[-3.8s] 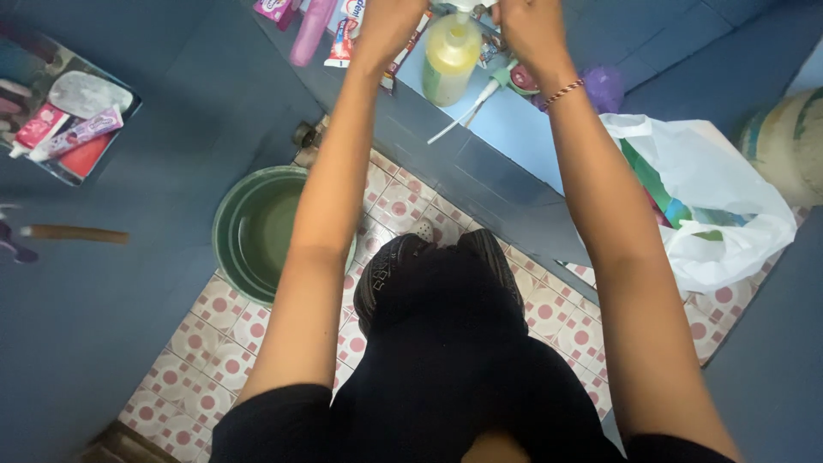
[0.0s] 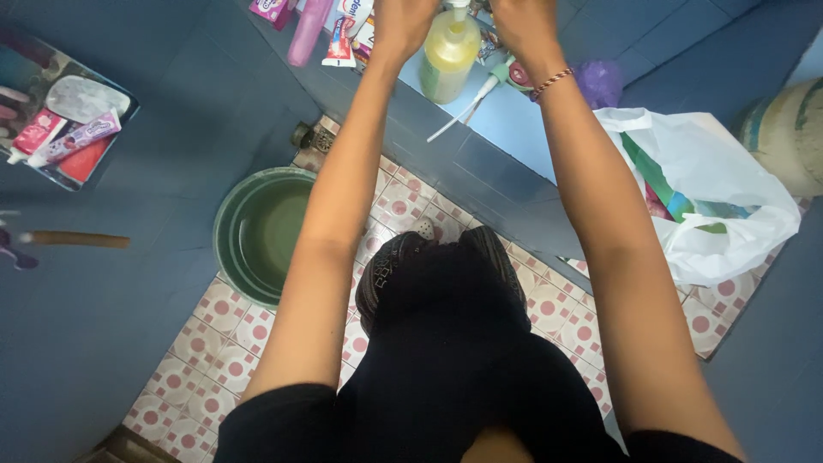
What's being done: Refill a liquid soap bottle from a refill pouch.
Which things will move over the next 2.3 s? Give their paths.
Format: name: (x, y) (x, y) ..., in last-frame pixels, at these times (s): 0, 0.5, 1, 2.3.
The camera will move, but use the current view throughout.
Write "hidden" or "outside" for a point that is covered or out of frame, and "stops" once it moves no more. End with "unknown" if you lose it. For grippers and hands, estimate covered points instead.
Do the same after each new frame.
white and yellow refill pouch: hidden (476, 1) (491, 3) (527, 28)

